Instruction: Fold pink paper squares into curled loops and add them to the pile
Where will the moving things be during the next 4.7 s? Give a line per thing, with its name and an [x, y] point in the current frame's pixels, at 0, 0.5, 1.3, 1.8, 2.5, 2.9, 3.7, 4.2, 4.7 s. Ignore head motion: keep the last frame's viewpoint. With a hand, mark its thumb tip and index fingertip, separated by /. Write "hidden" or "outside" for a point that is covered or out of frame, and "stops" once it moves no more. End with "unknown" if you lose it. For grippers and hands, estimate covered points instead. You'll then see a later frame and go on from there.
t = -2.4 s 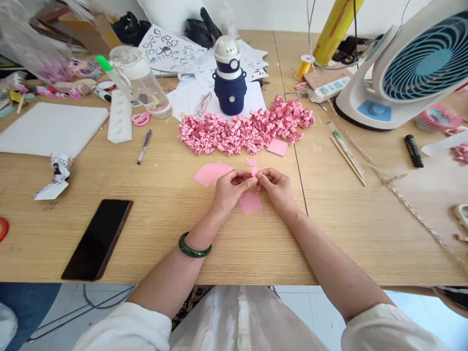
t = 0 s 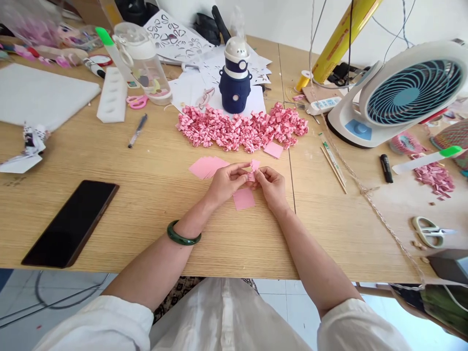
small folded pink paper piece: [253, 171] [247, 173] [249, 177] [248, 180] [248, 178] [246, 170] [247, 178] [245, 178] [243, 176]
left hand: [252, 177]/[252, 163] [251, 171]/[247, 162] [248, 172]/[250, 166] [249, 172]/[248, 172] [248, 172]/[249, 172] [248, 160]/[250, 174] [253, 172]/[251, 172] [252, 172]/[249, 175] [248, 169]/[247, 172]
right hand: [253, 169]/[254, 176] [248, 172]/[250, 180] [251, 170]/[254, 174] [250, 171]/[253, 172] [252, 171]/[254, 173] [252, 174]/[249, 176] [252, 171]/[252, 175] [251, 173]/[250, 175] [251, 177]/[242, 170]

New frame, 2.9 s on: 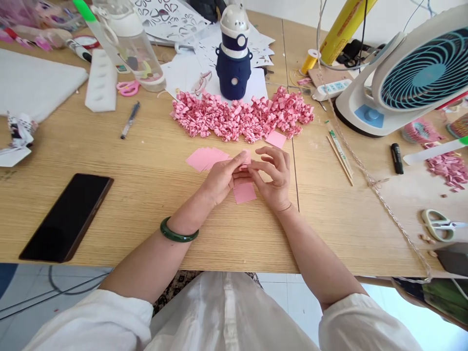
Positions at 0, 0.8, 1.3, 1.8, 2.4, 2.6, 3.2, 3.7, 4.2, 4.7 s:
left hand: [248, 150]/[250, 166] [254, 164]/[251, 163] [253, 164]/[249, 167] [248, 160]/[247, 163] [247, 155]/[245, 158] [251, 160]/[249, 160] [254, 163]/[249, 165] [250, 163]/[248, 166] [250, 158]/[245, 161] [255, 165]/[252, 165]
right hand: [253, 166]/[249, 167] [252, 162]/[252, 166] [251, 165]/[251, 167] [251, 169]/[242, 162] [255, 166]/[245, 155] [253, 162]/[251, 163] [253, 165]/[253, 168] [254, 167]/[248, 169] [257, 166]/[247, 163] [253, 162]/[254, 167]

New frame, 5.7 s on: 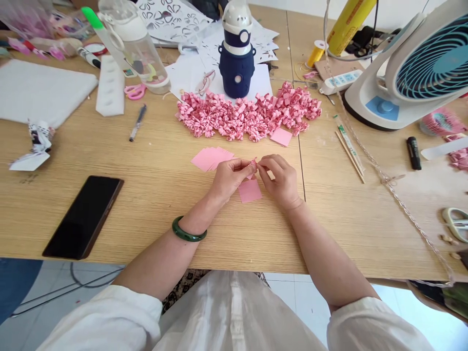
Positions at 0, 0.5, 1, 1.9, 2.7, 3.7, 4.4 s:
small folded pink paper piece: [254, 168] [247, 165] [254, 163] [251, 162] [245, 159] [257, 160] [253, 164]
left hand: [259, 164]/[256, 169] [253, 157]/[251, 161] [259, 163]/[255, 159] [259, 163]/[254, 154] [253, 157]/[239, 137] [259, 161]/[253, 144] [259, 168]/[259, 151]
right hand: [259, 164]/[257, 171] [263, 166]/[250, 161] [258, 161]/[259, 165] [259, 164]/[260, 169] [257, 163]/[253, 161] [264, 160]/[264, 160] [256, 165]/[258, 167]

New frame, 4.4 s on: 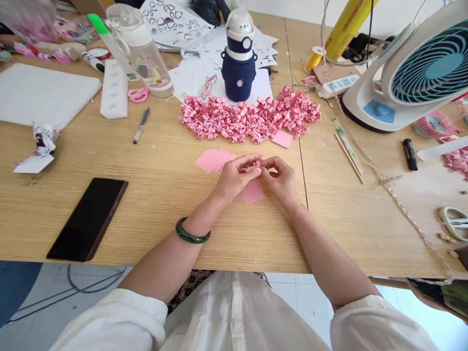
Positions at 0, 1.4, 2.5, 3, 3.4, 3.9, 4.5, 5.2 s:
left hand: [262, 169]/[262, 153] [255, 169]/[260, 155] [257, 171]/[266, 156] [260, 172]/[262, 158] [257, 168]/[259, 155] [259, 170]/[265, 155] [256, 165]/[269, 161] [257, 168]/[257, 151]

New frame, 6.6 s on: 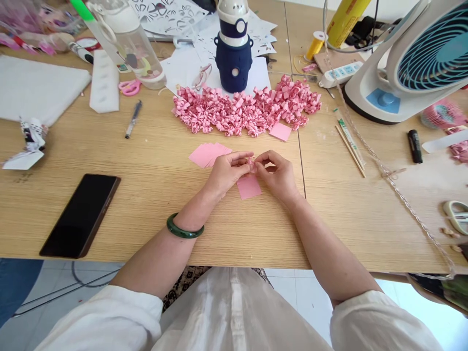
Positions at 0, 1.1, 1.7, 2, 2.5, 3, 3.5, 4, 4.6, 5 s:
left hand: [257, 163]/[255, 153] [255, 158]/[251, 148] [253, 162]/[253, 146] [259, 162]/[255, 142] [258, 165]/[258, 145] [253, 164]/[261, 149] [254, 163]/[257, 148] [260, 162]/[255, 149] [261, 161]/[257, 153] [257, 162]/[256, 149]

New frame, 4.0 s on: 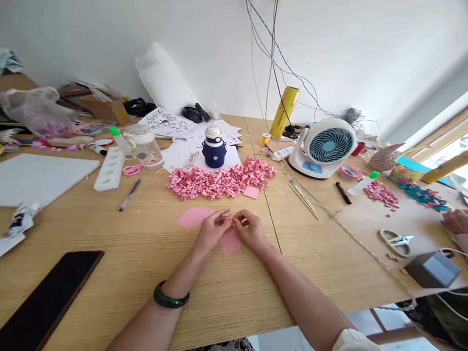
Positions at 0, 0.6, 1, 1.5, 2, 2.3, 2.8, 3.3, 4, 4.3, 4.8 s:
left hand: [235, 219]/[231, 208] [236, 218]/[233, 211] [233, 219]/[231, 209] [231, 214]/[224, 205] [233, 216]/[224, 203] [233, 215]/[225, 205] [232, 216]/[230, 205] [230, 217]/[228, 206] [231, 215]/[228, 205] [231, 216]/[227, 203] [231, 217]/[226, 201]

